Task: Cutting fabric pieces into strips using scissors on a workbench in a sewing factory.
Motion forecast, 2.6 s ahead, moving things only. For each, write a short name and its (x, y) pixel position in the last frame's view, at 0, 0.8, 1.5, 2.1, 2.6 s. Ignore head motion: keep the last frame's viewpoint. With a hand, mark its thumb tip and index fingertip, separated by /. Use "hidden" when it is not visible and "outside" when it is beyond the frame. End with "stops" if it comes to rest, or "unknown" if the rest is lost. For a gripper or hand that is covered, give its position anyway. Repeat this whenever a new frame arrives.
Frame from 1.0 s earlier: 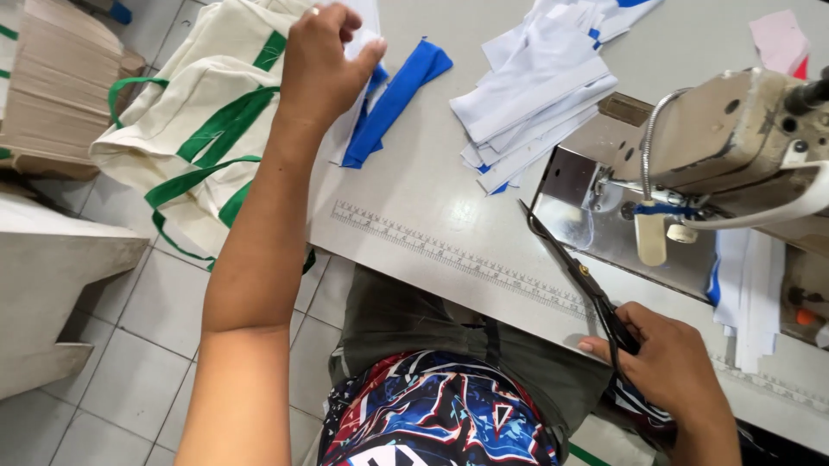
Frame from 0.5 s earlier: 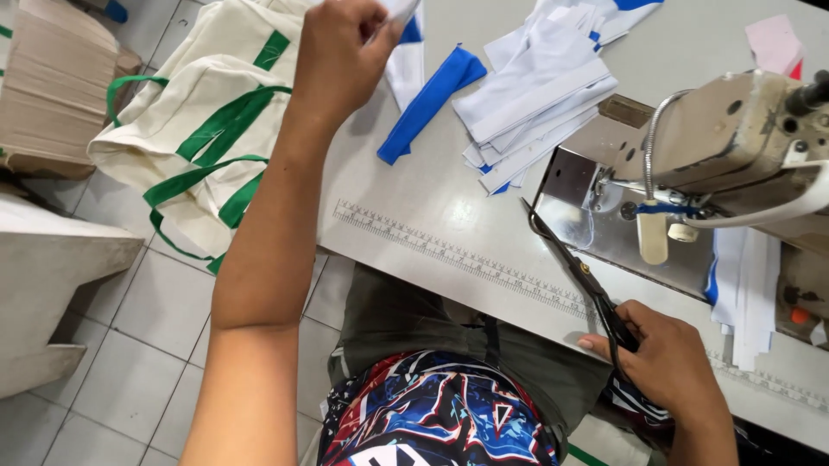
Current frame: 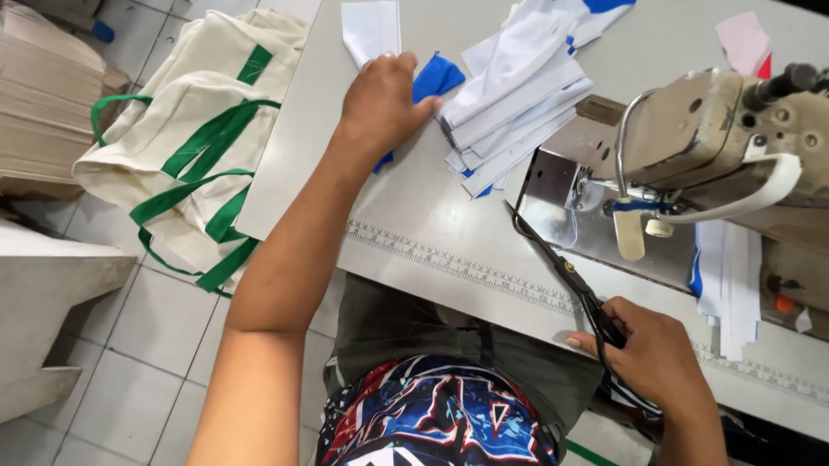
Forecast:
blue and white fabric strip: (427, 83) (483, 67) (514, 31) hidden hidden
white fabric piece with blue trim: (373, 35) (373, 35) (504, 51) hidden hidden
bundle of white fabric strips: (517, 101) (517, 101) (517, 101) (466, 103) (534, 58)
left hand: (438, 98)/(413, 77) (493, 11)/(469, 19) (500, 52)/(489, 42) (437, 138)/(450, 83) (564, 22)/(546, 9)

